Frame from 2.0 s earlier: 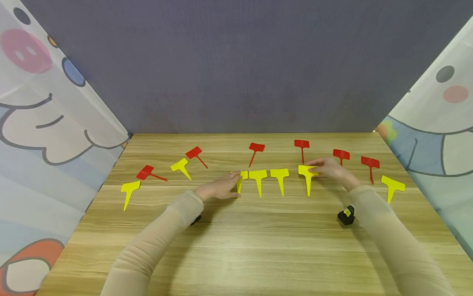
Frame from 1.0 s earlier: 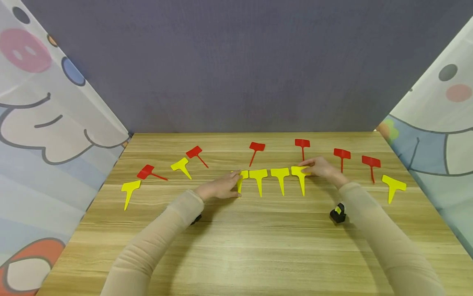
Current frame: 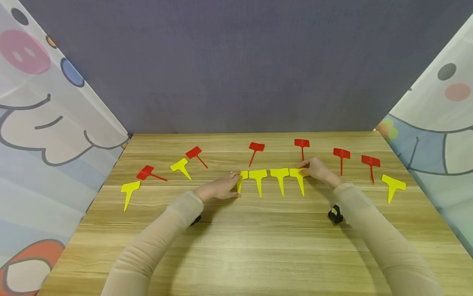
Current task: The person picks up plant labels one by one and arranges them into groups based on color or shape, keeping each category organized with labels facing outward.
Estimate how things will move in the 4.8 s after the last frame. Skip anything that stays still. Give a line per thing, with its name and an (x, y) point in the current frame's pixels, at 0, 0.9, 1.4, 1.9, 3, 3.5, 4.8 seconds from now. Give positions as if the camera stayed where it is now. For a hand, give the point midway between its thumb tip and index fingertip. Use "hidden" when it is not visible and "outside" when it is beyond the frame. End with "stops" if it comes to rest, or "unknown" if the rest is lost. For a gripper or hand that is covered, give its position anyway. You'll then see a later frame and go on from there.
right hand: (301, 172) (309, 168) (320, 168) (336, 169) (373, 173) (387, 175) (394, 179)

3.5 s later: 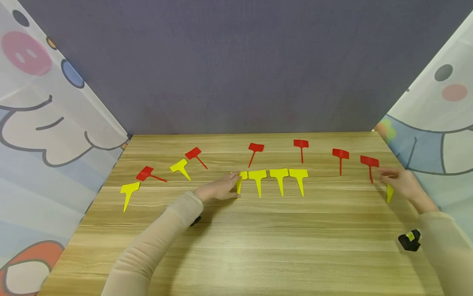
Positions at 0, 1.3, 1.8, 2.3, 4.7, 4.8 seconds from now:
yellow T-shaped plant label: (392, 187) (391, 185) (390, 185) (391, 185) (359, 174) (355, 174)
right hand: (386, 175) (393, 179) (394, 181) (396, 181) (365, 169) (362, 168)

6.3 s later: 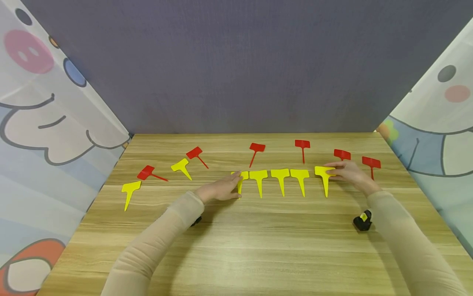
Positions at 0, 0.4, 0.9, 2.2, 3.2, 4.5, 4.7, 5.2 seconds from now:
right hand: (331, 170) (327, 170) (325, 172) (324, 172) (325, 183) (324, 188) stops

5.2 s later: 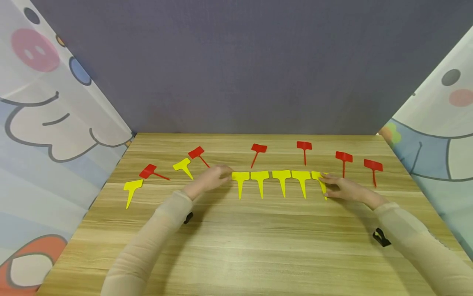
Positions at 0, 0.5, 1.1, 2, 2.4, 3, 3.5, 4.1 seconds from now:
left hand: (231, 176) (212, 170) (191, 166) (182, 164) stops

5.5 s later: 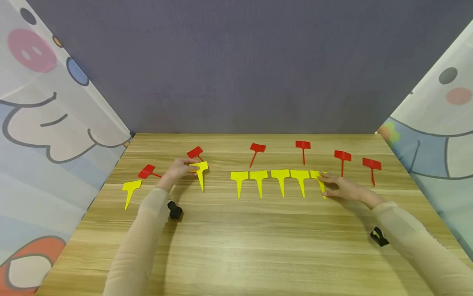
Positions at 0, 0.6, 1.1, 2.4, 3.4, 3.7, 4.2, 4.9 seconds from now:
yellow T-shaped plant label: (200, 171) (213, 176) (217, 178) (220, 179) stops
left hand: (195, 166) (210, 171) (215, 173) (219, 175) (218, 175) (215, 171) (206, 168) (184, 168)

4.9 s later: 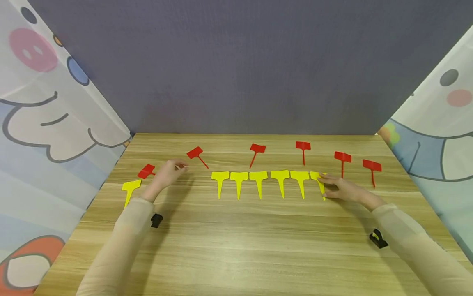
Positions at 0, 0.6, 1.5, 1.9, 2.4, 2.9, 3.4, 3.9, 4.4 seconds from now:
left hand: (184, 168) (165, 169) (141, 177) (134, 179) (129, 182) (128, 184) stops

